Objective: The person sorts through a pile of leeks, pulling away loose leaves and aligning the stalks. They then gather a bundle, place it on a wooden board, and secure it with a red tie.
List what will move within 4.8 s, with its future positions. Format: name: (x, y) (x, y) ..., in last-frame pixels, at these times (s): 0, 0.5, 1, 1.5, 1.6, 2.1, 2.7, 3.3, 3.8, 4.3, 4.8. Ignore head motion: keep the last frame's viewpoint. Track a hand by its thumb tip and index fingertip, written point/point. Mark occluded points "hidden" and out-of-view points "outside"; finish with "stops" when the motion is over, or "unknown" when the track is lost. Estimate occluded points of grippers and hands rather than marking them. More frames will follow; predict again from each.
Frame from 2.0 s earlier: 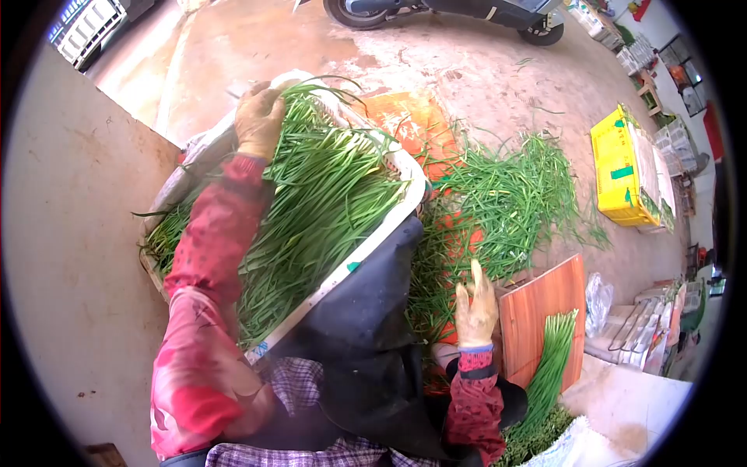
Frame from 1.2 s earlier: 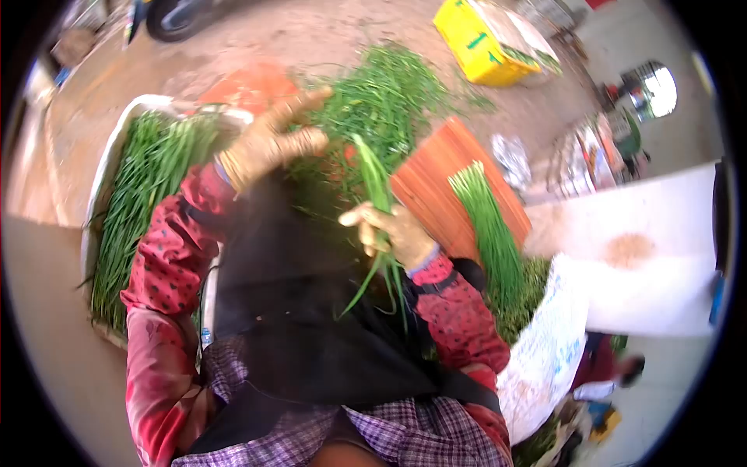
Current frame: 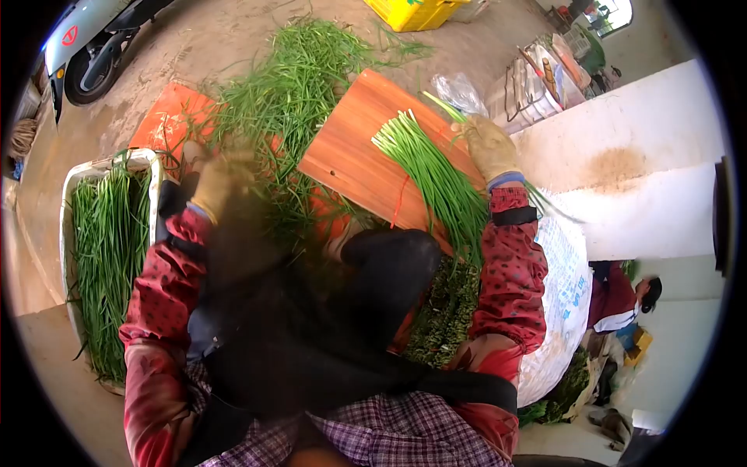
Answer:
large bunch of green leeks: (131, 222) (131, 222) (131, 222) (123, 213) (135, 219) (153, 241) (156, 250) (153, 247) (139, 247) (145, 244) (148, 232)
few thin leek stalks: (484, 138) (430, 154) hidden hidden hidden hidden hidden hidden hidden hidden hidden
left hand: (247, 172)/(250, 155) (209, 258)/(207, 241) (123, 227)/(87, 211) (117, 231)/(92, 213) (125, 234)/(100, 213) (97, 206)/(93, 203) (106, 216)/(103, 208) (115, 227)/(109, 217) (118, 254)/(112, 244) (117, 230)/(119, 222) (130, 240)/(100, 216)
right hand: (463, 125)/(463, 125) (421, 145)/(425, 133) (277, 137)/(278, 124) (100, 191)/(114, 173) (111, 188)/(119, 166) (121, 195)/(123, 172) (123, 204)/(125, 187) (121, 207)/(123, 186) (107, 230)/(104, 210) (113, 230)/(109, 206) (116, 216)/(116, 198)

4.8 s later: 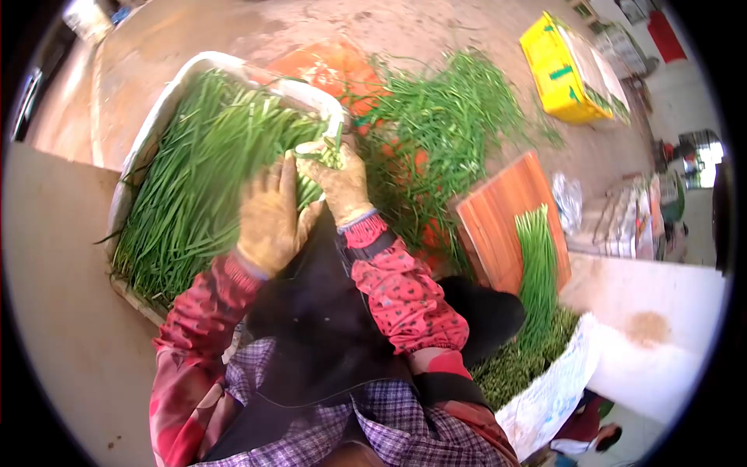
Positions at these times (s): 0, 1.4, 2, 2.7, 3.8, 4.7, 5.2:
large bunch of green leeks: (306, 189) (439, 178) (430, 209) (426, 211) (318, 264) (337, 275) (339, 274)
left hand: (314, 202)/(289, 150) (428, 267)/(429, 235) (409, 212)/(419, 209) (411, 228)/(425, 262) (267, 338)/(272, 337) (299, 345)/(310, 309) (279, 339)/(294, 306)
right hand: (302, 162)/(312, 141) (459, 193)/(454, 174) (418, 231)/(427, 209) (418, 212)/(419, 199) (454, 212)/(438, 207) (409, 221)/(411, 218) (395, 213)/(381, 200)

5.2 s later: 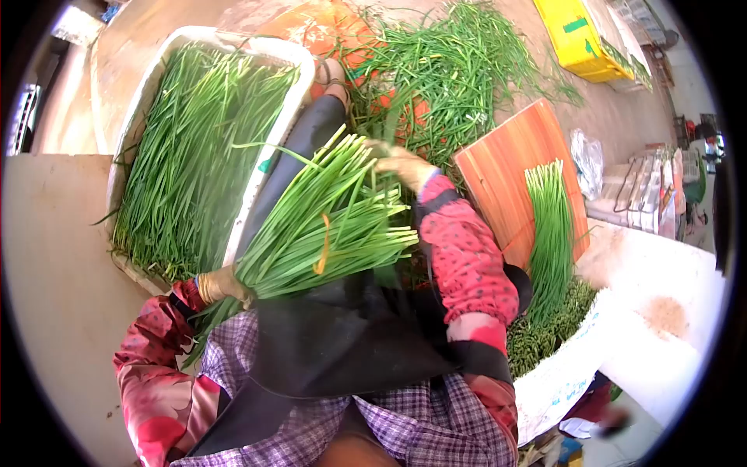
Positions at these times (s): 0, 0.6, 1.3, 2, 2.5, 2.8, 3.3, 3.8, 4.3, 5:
large bunch of green leeks: (317, 231) (317, 230) (294, 195) (299, 198) (296, 199) (298, 198) (307, 202) (307, 201) (317, 200) (316, 209)
handful of loose leek leaves: hidden (384, 199) (448, 205) (435, 192) (418, 198) (432, 226) (440, 170) (437, 160) (392, 124) (404, 103)
left hand: (250, 301)/(268, 267) (244, 295)/(263, 268) (242, 265)/(244, 267) (245, 265)/(246, 274) (245, 265)/(247, 274) (244, 264)/(246, 273) (246, 264)/(253, 252) (240, 265)/(244, 254) (252, 270)/(259, 254) (255, 277)/(259, 256)
right hand: (375, 162)/(363, 149) (369, 192)/(359, 195) (461, 184)/(447, 186) (420, 199)/(414, 191) (401, 206)/(396, 206) (415, 230)/(412, 229) (431, 166)/(426, 163) (431, 142)/(422, 148) (381, 138)/(385, 143) (415, 131)/(423, 133)

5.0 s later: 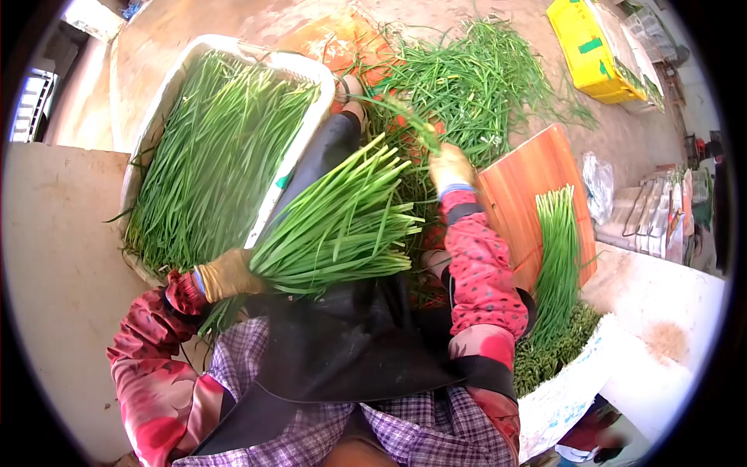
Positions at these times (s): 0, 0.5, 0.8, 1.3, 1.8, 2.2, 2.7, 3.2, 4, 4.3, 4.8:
large bunch of green leeks: (330, 228) (403, 183) (366, 187) (335, 227) (333, 222) (332, 223) (329, 219) stops
left hand: (267, 289)/(272, 269) (302, 191)/(325, 162) (279, 211)/(310, 171) (256, 260)/(279, 232) (256, 257)/(281, 230) (257, 254)/(280, 230) (258, 253)/(280, 229) (253, 248)/(280, 228) (266, 255)/(279, 225) (260, 254)/(279, 226) (254, 258)/(276, 227)
right hand: (430, 154)/(437, 156) (489, 161)/(479, 152) (435, 194)/(426, 185) (485, 208)/(473, 212) (420, 181)/(424, 178) (394, 164)/(398, 153) (424, 121)/(422, 121) (382, 128)/(378, 131) (386, 154)/(381, 152) (425, 133)/(418, 131) (463, 136)/(464, 143)

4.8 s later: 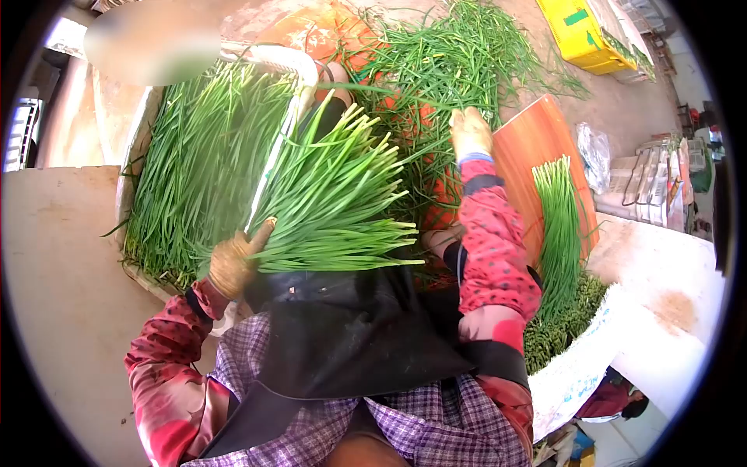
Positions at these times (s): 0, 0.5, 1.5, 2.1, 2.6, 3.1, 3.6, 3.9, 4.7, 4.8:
left hand: (252, 255)/(271, 221) (251, 267)/(260, 232) (247, 267)/(265, 231) (252, 270)/(260, 229) (252, 275)/(257, 230) (246, 261)/(257, 223) (248, 266)/(264, 226) stops
right hand: (453, 112)/(455, 119) (437, 151)/(426, 160) (401, 132)/(396, 138) (398, 160)/(401, 143) (372, 146)/(369, 125) (377, 133)/(382, 137) (374, 145)/(372, 148) (397, 159)/(398, 152) (413, 151)/(422, 152) (391, 169)/(397, 162)

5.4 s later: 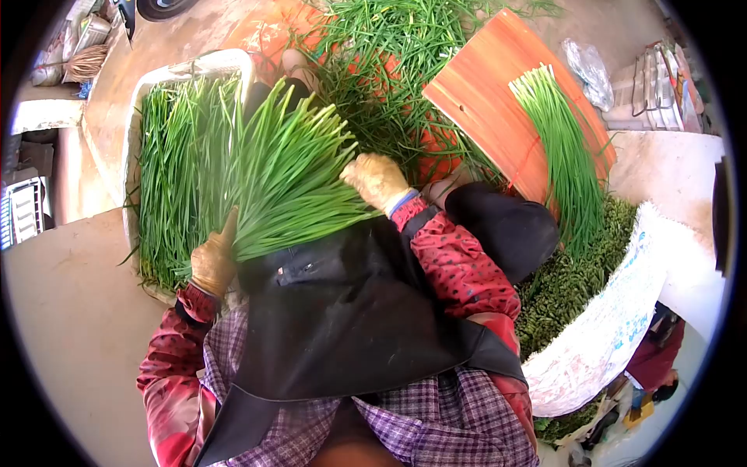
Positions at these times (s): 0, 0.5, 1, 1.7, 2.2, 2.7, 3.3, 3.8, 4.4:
large bunch of green leeks: (288, 187) (287, 192) (317, 137) (324, 212) (363, 234) (318, 222) (296, 215) (301, 215) (299, 186)
left hand: (227, 250)/(231, 206) (229, 253)/(231, 208) (228, 122)/(263, 76) (248, 289)/(247, 245) (335, 251)/(362, 235) (292, 237)/(311, 217) (275, 235)/(294, 214) (276, 241)/(297, 214) (282, 194)/(303, 182)
right hand: (349, 177)/(352, 175) (357, 210)/(362, 207) (379, 211)/(372, 209) (374, 124)/(332, 119) (398, 156)/(373, 145) (416, 145)/(394, 154) (338, 192)/(342, 188) (342, 120)/(340, 113) (362, 136)/(354, 112)

